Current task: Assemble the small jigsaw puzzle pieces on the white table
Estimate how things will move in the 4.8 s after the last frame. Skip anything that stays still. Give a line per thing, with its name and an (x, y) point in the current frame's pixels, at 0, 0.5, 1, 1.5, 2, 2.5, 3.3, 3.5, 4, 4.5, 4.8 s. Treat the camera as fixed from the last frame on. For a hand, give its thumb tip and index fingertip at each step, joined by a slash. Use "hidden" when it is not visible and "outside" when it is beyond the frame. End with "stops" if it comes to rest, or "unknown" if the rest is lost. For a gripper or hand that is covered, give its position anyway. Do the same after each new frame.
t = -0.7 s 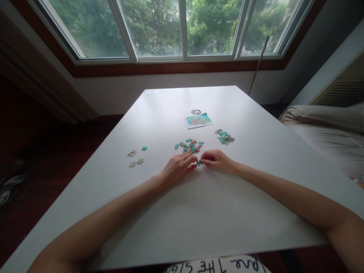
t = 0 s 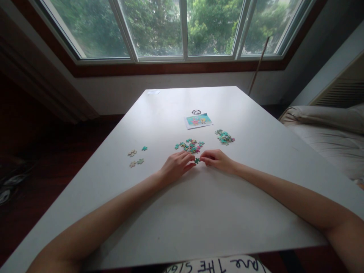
green jigsaw piece: (197, 160) (187, 148) (186, 149) (185, 149) hidden hidden hidden hidden hidden hidden hidden
teal jigsaw piece: (144, 149) (144, 149) (144, 149) (144, 149) (144, 149) (144, 149) (148, 150) (150, 149) (186, 153) (195, 163) (198, 162)
left hand: (195, 163)/(193, 162) (187, 153)/(185, 152) (186, 153)/(184, 152) (182, 151)/(181, 153) (159, 145)/(158, 144) (146, 151)/(145, 148) (146, 151)/(144, 149) (147, 151)/(145, 149) (187, 158)/(182, 153) (198, 166)/(192, 164) (198, 165)/(194, 164)

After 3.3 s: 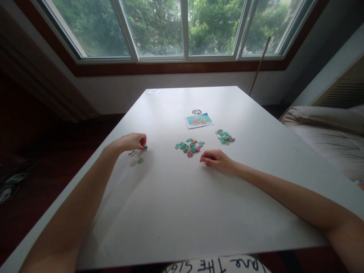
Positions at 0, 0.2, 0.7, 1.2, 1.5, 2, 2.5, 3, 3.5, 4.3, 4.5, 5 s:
teal jigsaw piece: (146, 147) (148, 146) (184, 150) (193, 160) (196, 159) (196, 159) (195, 157) (196, 157) (195, 157) (198, 152) (207, 138) (222, 136)
left hand: (144, 149)/(142, 146) (145, 148)/(144, 147) (186, 156)/(180, 151) (196, 163)/(190, 162) (197, 163)/(193, 161) (195, 162)/(193, 162) (196, 161)/(191, 162) (194, 160)/(193, 161) (194, 161)/(193, 161) (191, 162)/(190, 161) (190, 165)/(189, 164) (188, 166)/(187, 166)
right hand: (202, 160)/(201, 164) (202, 160)/(202, 164) (200, 159)/(200, 163) (197, 161)/(198, 163) (199, 159)/(200, 163) (199, 158)/(200, 162) (199, 160)/(199, 162) (199, 160)/(200, 162) (199, 159)/(199, 160) (201, 152)/(203, 154) (210, 140)/(212, 142) (223, 133)/(225, 137)

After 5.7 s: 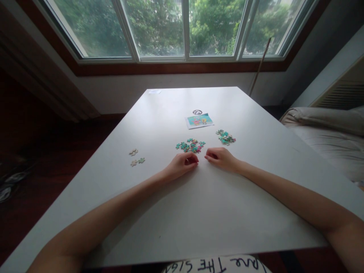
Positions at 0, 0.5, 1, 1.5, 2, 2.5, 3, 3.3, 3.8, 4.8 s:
dark green jigsaw piece with tan back: (133, 153) (133, 153) (139, 153) (138, 147) (143, 145) (149, 144) (161, 145) (174, 143) (196, 158) (200, 160)
left hand: (197, 164)/(197, 165) (149, 148)/(149, 147) (135, 153)/(136, 151) (134, 150)/(135, 149) (140, 146)/(140, 146) (146, 144)/(148, 145) (157, 145)/(156, 144) (171, 144)/(169, 142) (196, 160)/(192, 158) (197, 161)/(197, 162)

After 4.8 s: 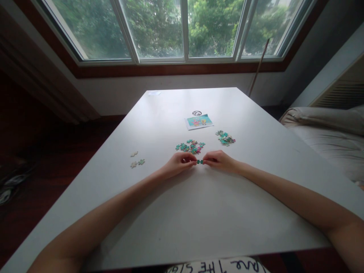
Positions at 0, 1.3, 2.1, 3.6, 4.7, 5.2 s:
dark green jigsaw piece with tan back: (200, 162) (186, 150) hidden hidden hidden hidden
green jigsaw piece with tan back: (134, 154) (134, 154) (134, 154) (185, 151) (202, 168) (204, 168)
left hand: (197, 163)/(196, 164) (187, 147)/(182, 152) (142, 153)/(138, 150) (182, 153)/(183, 153) (201, 171)/(199, 170) (203, 172)/(202, 170)
right hand: (204, 162)/(204, 165) (205, 163)/(207, 167) (208, 164)/(211, 167) (206, 162)/(208, 165) (206, 169)/(204, 167) (207, 169)/(205, 170)

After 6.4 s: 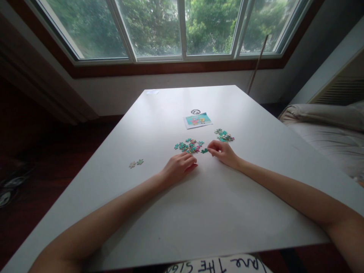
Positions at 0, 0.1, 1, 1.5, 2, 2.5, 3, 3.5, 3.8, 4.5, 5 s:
green jigsaw piece with tan back: (204, 151) (208, 142) (227, 134) (225, 135) (225, 135) (225, 135) hidden hidden hidden hidden hidden
left hand: (196, 165)/(195, 165) (195, 164)/(194, 166) (194, 166)/(194, 167) (193, 166)/(195, 167) (194, 166)/(195, 167) (194, 166)/(195, 167) (187, 160)/(186, 162) (139, 163)/(140, 156) (138, 164)/(138, 161) (131, 166)/(131, 162) (127, 165)/(126, 161)
right hand: (208, 150)/(209, 152) (211, 145)/(212, 147) (230, 131)/(230, 132) (227, 136)/(229, 132) (230, 135)/(230, 130) (233, 134)/(229, 131) stops

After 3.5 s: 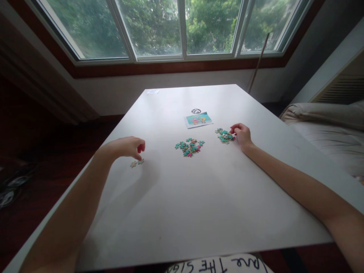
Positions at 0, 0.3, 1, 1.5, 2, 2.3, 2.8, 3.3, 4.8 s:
pale gray-green jigsaw piece: (141, 161) (141, 160) (144, 152) stops
multicolored jigsaw piece with beige back: (134, 164) (134, 164) (134, 163) (132, 159) (135, 157) (149, 147) (184, 151) (191, 157) (195, 160)
left hand: (141, 159)/(141, 153) (139, 161)/(139, 158) (132, 163)/(133, 159) (129, 161)/(128, 158) (133, 159)/(131, 155) (150, 149)/(145, 147) (181, 155)/(183, 154) (186, 160)/(187, 160) (191, 164)/(192, 164)
right hand: (235, 131)/(232, 129) (235, 132)/(232, 129) (235, 131)/(232, 129) (236, 132)/(232, 129) (236, 131)/(232, 129) (235, 131)/(231, 129) (232, 132)/(228, 131) (202, 157)/(198, 156) (200, 162)/(200, 164)

